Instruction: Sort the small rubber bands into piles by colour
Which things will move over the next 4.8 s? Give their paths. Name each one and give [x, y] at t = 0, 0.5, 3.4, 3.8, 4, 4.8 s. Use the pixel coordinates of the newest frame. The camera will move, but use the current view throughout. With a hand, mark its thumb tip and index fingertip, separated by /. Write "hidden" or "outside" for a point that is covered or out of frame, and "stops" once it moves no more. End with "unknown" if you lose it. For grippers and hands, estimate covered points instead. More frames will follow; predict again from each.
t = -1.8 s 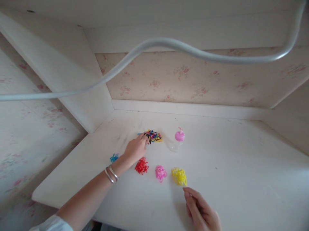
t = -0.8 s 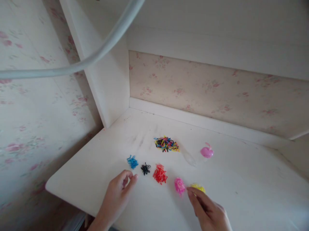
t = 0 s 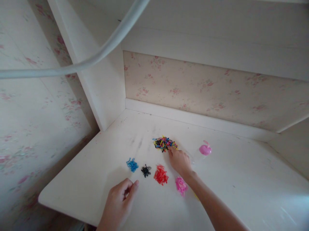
black rubber band: [167, 148] [158, 159] hidden hidden hidden hidden
left hand: [137, 184]/[129, 199] [140, 184]/[131, 198] [147, 162]/[146, 165] [142, 167]/[142, 169] [137, 179]/[139, 178] [142, 182]/[144, 182]
right hand: [171, 151]/[170, 153] [164, 161]/[161, 164] unknown

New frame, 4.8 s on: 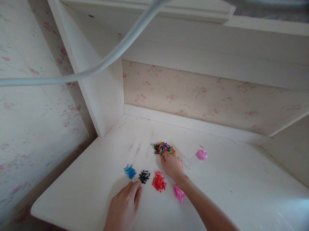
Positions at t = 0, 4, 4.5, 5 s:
left hand: [139, 189]/[141, 189] [146, 166]/[146, 170] [141, 174]/[142, 177] [136, 195]/[134, 204]

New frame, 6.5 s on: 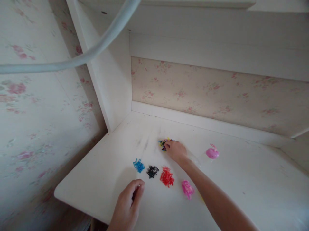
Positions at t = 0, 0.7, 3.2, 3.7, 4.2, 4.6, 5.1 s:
blue rubber band: hidden hidden [147, 156] [139, 162] hidden hidden hidden
left hand: [143, 187]/[145, 189] [142, 185]/[143, 189] [146, 158]/[144, 159] [140, 170]/[139, 168] [141, 177]/[138, 178] [139, 177]/[137, 180] [139, 178]/[138, 177]
right hand: [167, 145]/[166, 147] [162, 154]/[159, 157] unknown

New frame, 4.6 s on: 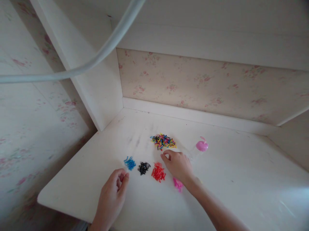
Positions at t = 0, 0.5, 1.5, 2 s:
right hand: [164, 154]/[164, 155] [162, 147]/[163, 151] [167, 146]/[168, 147] [176, 158]/[174, 160]

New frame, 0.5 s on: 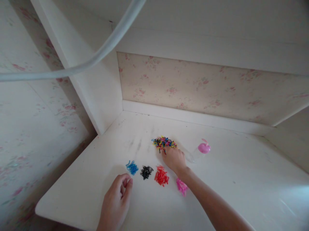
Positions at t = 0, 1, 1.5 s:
right hand: [164, 150]/[166, 154] [169, 149]/[170, 150] [180, 161]/[176, 163]

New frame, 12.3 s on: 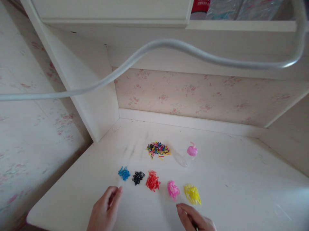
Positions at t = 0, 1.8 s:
left hand: [121, 190]/[119, 198] [129, 194]/[120, 209]

